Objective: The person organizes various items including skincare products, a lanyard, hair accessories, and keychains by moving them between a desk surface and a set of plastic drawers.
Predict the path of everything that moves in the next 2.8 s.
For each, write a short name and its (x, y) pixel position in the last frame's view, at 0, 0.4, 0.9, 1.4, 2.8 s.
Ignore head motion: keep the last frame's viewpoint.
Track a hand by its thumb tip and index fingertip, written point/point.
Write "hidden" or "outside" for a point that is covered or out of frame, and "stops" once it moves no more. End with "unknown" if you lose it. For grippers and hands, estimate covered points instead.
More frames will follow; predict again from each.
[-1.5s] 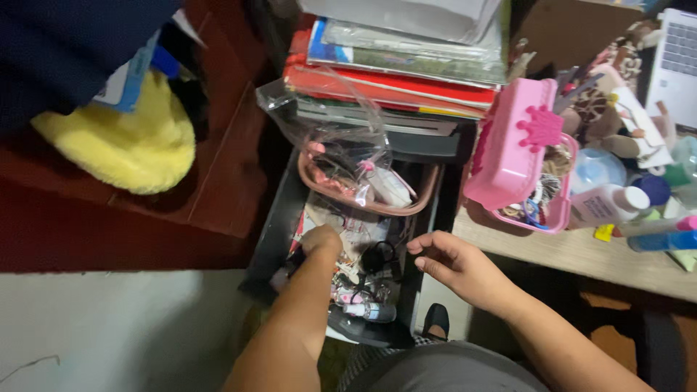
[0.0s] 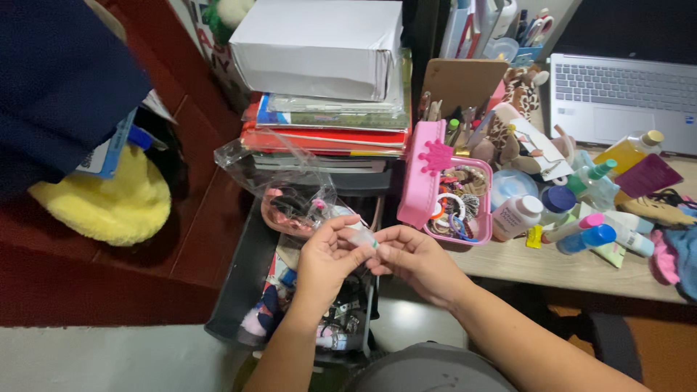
small white roll with green band: (362, 235) (377, 234) (399, 251) (451, 230) hidden
left hand: (367, 250)/(358, 220) (384, 247)/(376, 221) (389, 254)/(392, 248) (367, 245)/(362, 262) (309, 288)/(312, 292)
right hand: (384, 248)/(375, 241) (391, 249)/(398, 238) (408, 255)/(403, 248) (464, 236)/(467, 228) (392, 281)/(388, 270)

